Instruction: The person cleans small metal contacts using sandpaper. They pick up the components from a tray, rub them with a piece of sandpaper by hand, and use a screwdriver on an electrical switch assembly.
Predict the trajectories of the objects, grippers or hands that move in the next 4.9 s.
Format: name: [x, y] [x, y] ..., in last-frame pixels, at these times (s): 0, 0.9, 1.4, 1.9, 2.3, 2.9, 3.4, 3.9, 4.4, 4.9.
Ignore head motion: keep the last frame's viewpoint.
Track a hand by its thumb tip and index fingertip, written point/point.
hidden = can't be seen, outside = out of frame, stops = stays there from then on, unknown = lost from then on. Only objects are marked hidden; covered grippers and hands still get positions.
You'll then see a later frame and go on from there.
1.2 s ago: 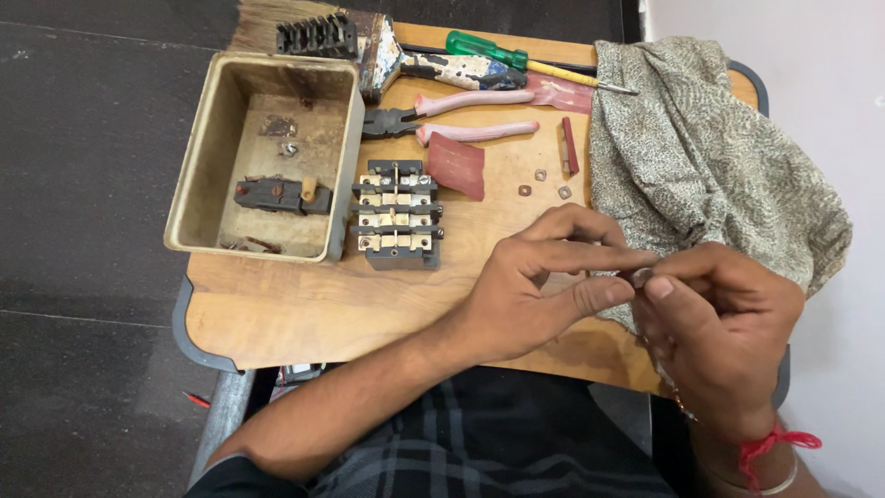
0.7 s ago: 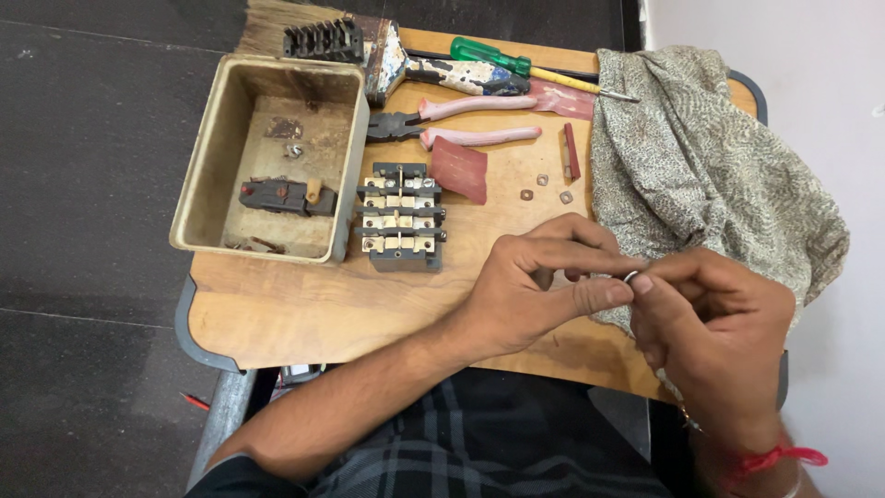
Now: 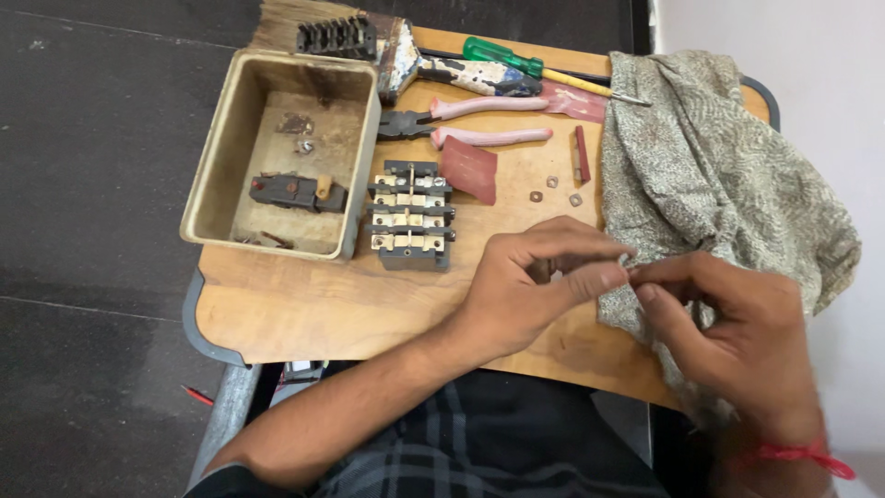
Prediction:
green-handled screwdriver: [553, 75] [556, 72] [572, 57] [687, 133] [645, 164] [583, 131] [574, 130] [564, 140] [560, 140] [557, 138]
small metal contact: [624, 259] [568, 261] [546, 261] [549, 261] stops
left hand: [610, 280]/[625, 256] [545, 265]/[540, 246] [526, 267]/[539, 252] [541, 265]/[538, 256] [543, 269]/[547, 253] [545, 266]/[545, 261] [540, 266]/[538, 266] [540, 271]/[535, 267] [538, 271]/[535, 267] [547, 272]/[545, 266]
right hand: [648, 287]/[645, 272] [592, 83]/[592, 55] [598, 71]/[592, 58] [669, 156]/[699, 80] [634, 183]/[643, 134] [601, 87]/[573, 107] [580, 92]/[565, 108] [569, 99]/[551, 116] [567, 102]/[549, 115] [560, 106]/[544, 120]

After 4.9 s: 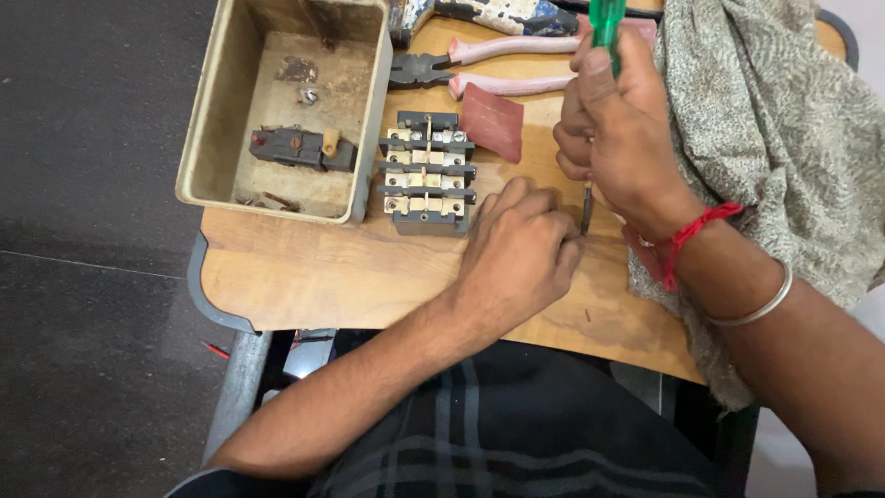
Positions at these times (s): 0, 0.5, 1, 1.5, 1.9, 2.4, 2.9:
green-handled screwdriver: [599, 90] [592, 94] [640, 92] [666, 90] [673, 94] [676, 103] [639, 95]
left hand: [573, 246]/[571, 239] [567, 248]/[571, 239] [580, 249]/[583, 230] [580, 237]/[586, 219] [573, 240]/[587, 215] [576, 239]/[583, 225] [574, 234]/[573, 234]
right hand: [601, 49]/[580, 68] [584, 67]/[574, 89] [648, 41]/[623, 67] [691, 31]/[656, 65] [702, 31]/[666, 65] [687, 48]/[667, 87] [653, 39]/[630, 67]

